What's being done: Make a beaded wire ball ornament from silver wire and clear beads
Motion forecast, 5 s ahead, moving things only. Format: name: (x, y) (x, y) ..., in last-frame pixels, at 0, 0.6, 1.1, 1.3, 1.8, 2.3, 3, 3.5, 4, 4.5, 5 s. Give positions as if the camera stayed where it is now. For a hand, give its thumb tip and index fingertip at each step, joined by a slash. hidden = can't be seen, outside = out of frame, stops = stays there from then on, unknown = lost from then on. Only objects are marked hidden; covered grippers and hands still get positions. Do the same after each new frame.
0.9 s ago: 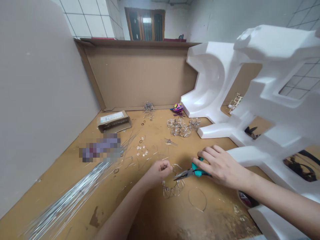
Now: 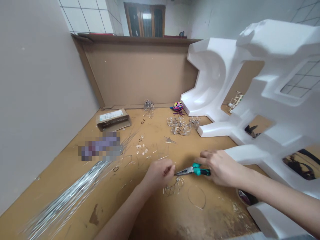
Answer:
teal-handled needle-nose pliers: (194, 170) (200, 161) (201, 166) stops
left hand: (174, 167)/(168, 175) (170, 159)/(166, 166) (178, 169)/(174, 174) (176, 168)/(174, 172) (171, 162)/(170, 162) (166, 167)/(166, 166) (166, 164)/(166, 167) (164, 169)/(167, 166) (167, 172)/(170, 171) (164, 173)/(167, 172) (164, 175)/(166, 173)
right hand: (206, 171)/(200, 167) (200, 166)/(203, 160) (189, 161)/(186, 161) (179, 162)/(177, 165) (176, 156)/(177, 159) (177, 154)/(178, 156) (178, 157)/(179, 159) (176, 165)/(175, 168) (177, 167)/(176, 171) (175, 168)/(172, 172) (173, 170)/(173, 175)

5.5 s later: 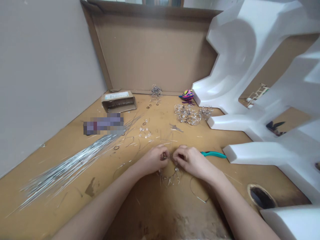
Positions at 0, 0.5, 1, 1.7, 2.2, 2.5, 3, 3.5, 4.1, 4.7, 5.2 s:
beaded silver wire ring with loops: (170, 171) (172, 170) (170, 158) (178, 165) (178, 166) (177, 166) (179, 165) (179, 163) (178, 165) (175, 164) (175, 166)
left hand: (165, 160)/(168, 160) (173, 157)/(175, 158) (168, 147)/(167, 147) (170, 153)/(173, 152) (170, 154)/(174, 150) (170, 153)/(174, 151) (170, 153)/(175, 153) (169, 152)/(177, 148) (168, 152)/(174, 151) (168, 152)/(173, 153) (169, 152)/(173, 154)
right hand: (177, 157)/(175, 162) (176, 155)/(173, 157) (173, 154)/(175, 142) (179, 154)/(176, 152) (179, 155)/(177, 153) (179, 156)/(177, 153) (178, 156)/(179, 154) (180, 154)/(177, 153) (178, 153)/(176, 155) (178, 154)/(174, 151) (176, 154)/(174, 152)

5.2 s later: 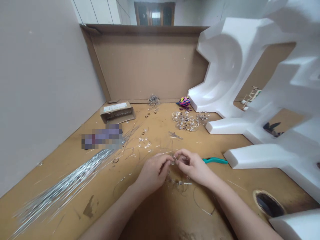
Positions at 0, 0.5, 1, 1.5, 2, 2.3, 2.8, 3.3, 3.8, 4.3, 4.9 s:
teal-handled needle-nose pliers: (207, 161) (207, 161) (207, 161) (207, 161) (205, 165) (204, 166) (206, 161) (212, 165) (209, 173) (208, 174) (208, 180)
beaded silver wire ring with loops: (177, 176) (175, 176) (174, 176) (174, 180) (171, 179) (171, 182) (172, 186) (173, 187) (173, 194) stops
left hand: (169, 162)/(174, 163) (169, 159)/(172, 160) (168, 156)/(171, 163) (169, 156)/(170, 165) (168, 157)/(169, 165) (168, 157)/(169, 165) (170, 160)/(171, 169) (171, 161)/(172, 170) (176, 170)/(176, 181) (177, 172)/(177, 182) (179, 173)/(178, 182)
right hand: (177, 163)/(175, 161) (175, 162)/(176, 165) (175, 162)/(175, 166) (175, 165)/(175, 168) (197, 167)/(195, 158) (221, 188)/(208, 160) (222, 174)/(211, 162) (221, 180)/(206, 171) (225, 181)/(214, 171) (223, 183)/(216, 174) (220, 186)/(221, 182)

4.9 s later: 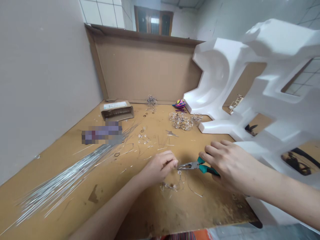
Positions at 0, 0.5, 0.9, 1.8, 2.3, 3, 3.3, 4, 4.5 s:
teal-handled needle-nose pliers: (200, 165) (201, 166) (203, 164) (204, 168) (209, 166) (207, 169) (199, 166) (196, 170) (197, 169)
left hand: (177, 161)/(176, 169) (177, 162)/(177, 171) (176, 159)/(176, 169) (179, 164)/(179, 174) (176, 159)/(177, 162) (176, 167)/(176, 157) (175, 164)/(175, 158) (174, 163)/(176, 157) (174, 162)/(177, 160)
right hand: (209, 170)/(210, 166) (216, 171)/(215, 168) (217, 169)/(212, 165) (216, 170)/(216, 169) (227, 169)/(223, 168) (219, 174)/(215, 170) (207, 171)/(206, 167) (205, 178)/(204, 172) (205, 175)/(206, 171)

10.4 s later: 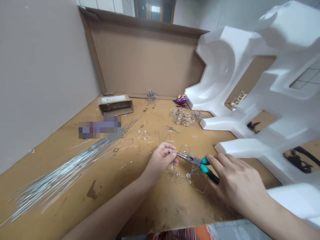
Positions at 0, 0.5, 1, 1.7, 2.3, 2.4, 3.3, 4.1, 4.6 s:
teal-handled needle-nose pliers: (202, 163) (203, 164) (202, 164) (203, 166) (206, 164) (207, 160) (213, 158) stops
beaded silver wire ring with loops: (182, 165) (182, 167) (182, 167) (182, 169) (176, 169) (176, 171) (175, 176) (177, 171) (180, 163)
left hand: (178, 153)/(174, 150) (178, 153)/(175, 150) (178, 153)/(174, 150) (180, 155)/(175, 152) (177, 154)/(174, 151) (176, 155)/(174, 151) (180, 159)/(175, 157) (177, 152)/(174, 156) (172, 149)/(170, 145)
right hand: (208, 169)/(208, 162) (208, 170)/(209, 162) (208, 170)/(209, 161) (209, 173)/(210, 165) (216, 174)/(207, 160) (214, 170)/(208, 157) (187, 162)/(184, 164) (183, 154)/(183, 145) (182, 157)/(183, 163)

